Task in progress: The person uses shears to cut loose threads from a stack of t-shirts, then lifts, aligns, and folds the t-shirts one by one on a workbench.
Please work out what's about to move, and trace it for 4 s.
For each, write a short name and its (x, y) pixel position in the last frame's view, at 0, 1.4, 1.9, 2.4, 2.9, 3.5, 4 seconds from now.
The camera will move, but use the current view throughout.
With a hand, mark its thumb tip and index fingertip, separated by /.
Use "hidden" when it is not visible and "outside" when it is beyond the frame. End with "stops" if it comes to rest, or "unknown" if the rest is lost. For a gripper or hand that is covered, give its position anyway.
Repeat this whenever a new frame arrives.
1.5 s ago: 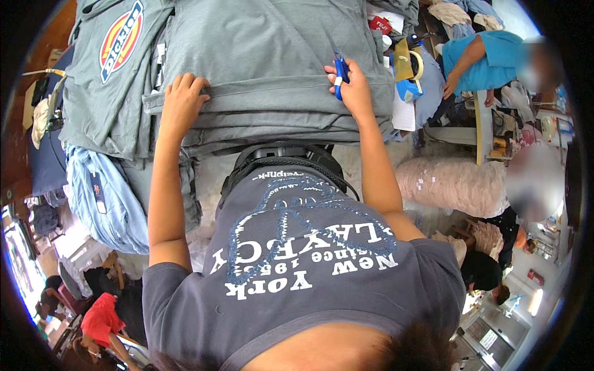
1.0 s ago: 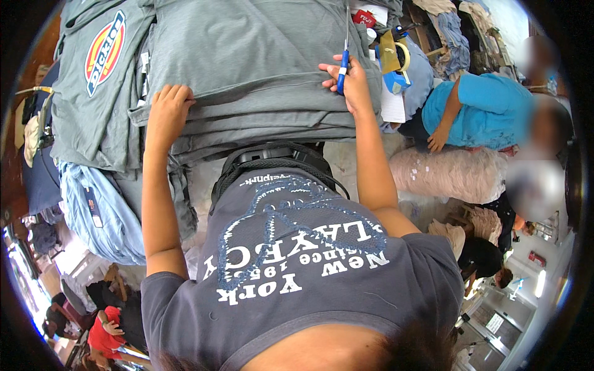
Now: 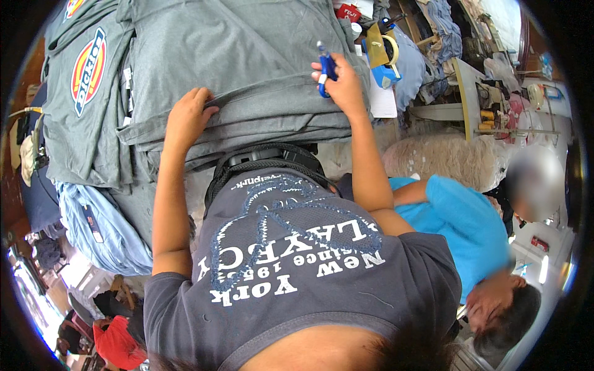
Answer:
blue-handled scissors: (325, 67) (282, 103) (292, 113) (290, 114) (293, 113) (288, 111) (282, 107)
grey Dickies t-shirt: (237, 58) (223, 64) (223, 66) (222, 63) (217, 60) (214, 56) (210, 55)
left hand: (216, 109)/(209, 97) (235, 102)/(236, 99) (251, 105)/(240, 88) (253, 104)/(241, 84) (249, 101)/(235, 81) (240, 95)/(225, 78) (235, 93)/(219, 75)
right hand: (314, 75)/(324, 60) (277, 119)/(286, 93) (294, 136)/(302, 113) (292, 140)/(302, 112) (295, 139)/(303, 112) (290, 137)/(299, 111) (287, 130)/(291, 105)

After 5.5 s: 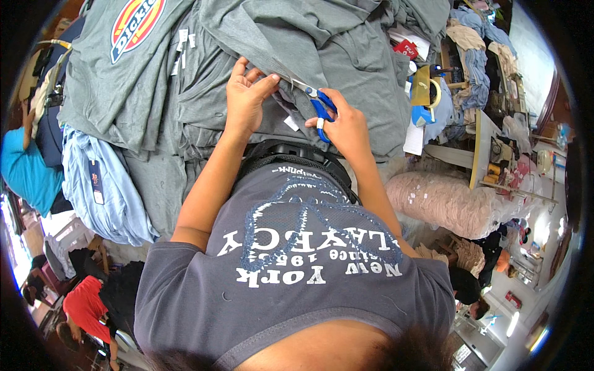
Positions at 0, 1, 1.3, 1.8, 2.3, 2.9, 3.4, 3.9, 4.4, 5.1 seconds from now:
blue-handled scissors: (314, 96) (310, 94) (301, 81) (297, 76) (294, 73) (289, 66) (286, 61) stops
grey Dickies t-shirt: (278, 39) (280, 34) (282, 31) (280, 28) (280, 27) (279, 26) stops
left hand: (280, 78)/(255, 55) (265, 65)/(249, 51) (268, 65)/(254, 49) (258, 60)/(243, 45) (249, 54)/(231, 40) (248, 49)/(227, 36) (252, 49)/(230, 33) (255, 49)/(233, 33) stops
right hand: (310, 120)/(326, 96) (305, 116)/(319, 91) (297, 106)/(313, 79) (294, 102)/(308, 74) (289, 99)/(306, 72) (285, 93)/(301, 64) (281, 89)/(299, 60) (279, 86)/(298, 56) (280, 87)/(297, 59) (280, 84)/(296, 60)

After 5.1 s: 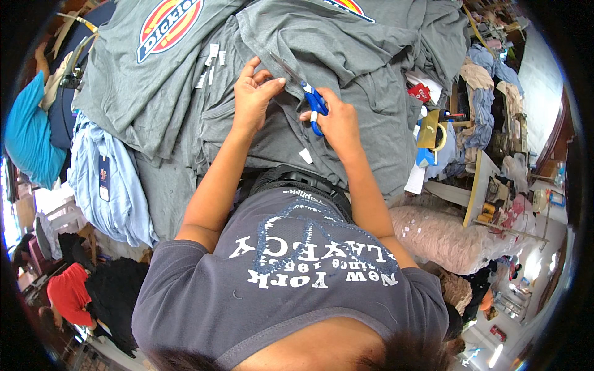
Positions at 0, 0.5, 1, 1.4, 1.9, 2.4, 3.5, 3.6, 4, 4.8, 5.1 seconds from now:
blue-handled scissors: (311, 94) (420, 160) (408, 180) (411, 187) stops
grey Dickies t-shirt: (308, 56) (305, 72) (333, 84) (339, 103) (368, 80) (317, 140) (314, 194) (353, 162) (365, 187) (317, 111) (318, 122)
left hand: (284, 81)/(265, 59) (264, 49)/(259, 40) (334, 154)/(355, 139) (372, 187)/(372, 176) (373, 150)/(364, 129) (305, 77)/(292, 45) (291, 189)/(307, 156) (306, 159)/(326, 127) unknown
right hand: (301, 116)/(319, 94) (415, 171)/(426, 155) (409, 176)/(413, 170) (339, 150)/(341, 140) (442, 92)/(443, 80) (401, 146)/(408, 129) (429, 158)/(395, 117) (432, 140)/(392, 116) (513, 192)/(521, 171) (372, 204)/(374, 195) (385, 199)/(380, 190)

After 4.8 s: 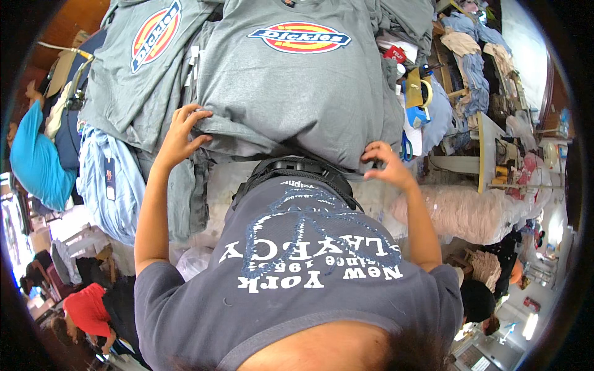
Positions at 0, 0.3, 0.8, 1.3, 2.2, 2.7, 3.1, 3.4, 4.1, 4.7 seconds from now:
blue-handled scissors: (406, 143) (406, 143) (406, 143) (406, 143) (403, 140) (383, 175) (363, 163) (361, 158) stops
grey Dickies t-shirt: (292, 83) (293, 91) (295, 90) (325, 76) (312, 62) (310, 61) (309, 63) (308, 63) (303, 64) (302, 63)
left hand: (205, 135)/(209, 117) (186, 114)/(187, 101) (180, 107)/(167, 94) (272, 164)/(281, 153) (336, 127)/(333, 122) (343, 136)/(343, 125) (340, 139)/(339, 115) (339, 139)/(337, 114) (332, 134)/(316, 98) (326, 128)/(306, 94)
right hand: (370, 169)/(370, 160) (383, 162)/(375, 153) (439, 115)/(444, 110) outside (399, 151)/(407, 140) (368, 178)/(384, 160) (346, 184)/(366, 162) (343, 179)/(362, 156) (341, 180)/(361, 155) (342, 181)/(359, 159)

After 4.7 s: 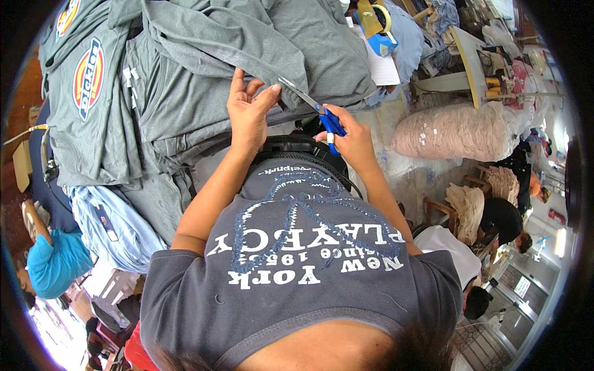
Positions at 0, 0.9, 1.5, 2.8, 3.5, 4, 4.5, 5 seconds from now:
blue-handled scissors: (322, 112) (310, 103) (384, 67) hidden (384, 95) stops
grey Dickies t-shirt: (227, 37) (229, 40) (220, 42) (230, 62) (205, 29) (237, 54) (240, 59) (233, 75)
left hand: (278, 91)/(246, 64) (278, 95)/(245, 70) (226, 96)/(203, 81) (139, 164)/(124, 155) (30, 155)/(22, 143) (105, 125)/(108, 107) (93, 141)/(93, 120) (88, 159)/(84, 139)
right hand: (319, 139)/(329, 110) (313, 124)/(318, 98) (386, 80)/(387, 66) (344, 76)/(330, 58) (434, 2)/outside (379, 60)/(380, 50) (404, 71)/(412, 66) (436, 95)/(431, 64)

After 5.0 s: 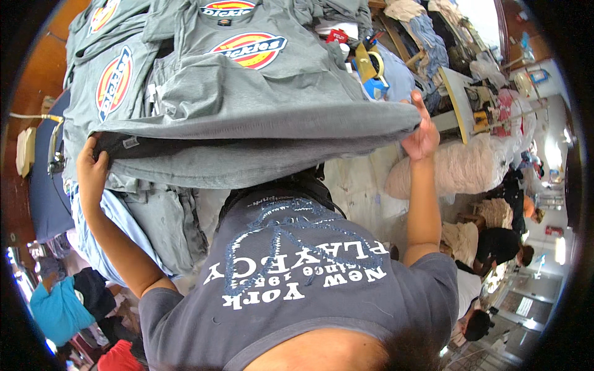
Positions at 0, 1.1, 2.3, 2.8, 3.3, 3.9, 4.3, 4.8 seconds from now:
grey Dickies t-shirt: (255, 102) outside (247, 96) (250, 104) (258, 100) (260, 95) (256, 122) (257, 125)
left hand: (102, 156)/(103, 137) (55, 87)/(55, 88) (154, 158)/(138, 145) (151, 161)/(134, 147) (146, 118)/(147, 115) (140, 151)/(141, 159) (188, 214)/(186, 216) (190, 194)/(184, 193)

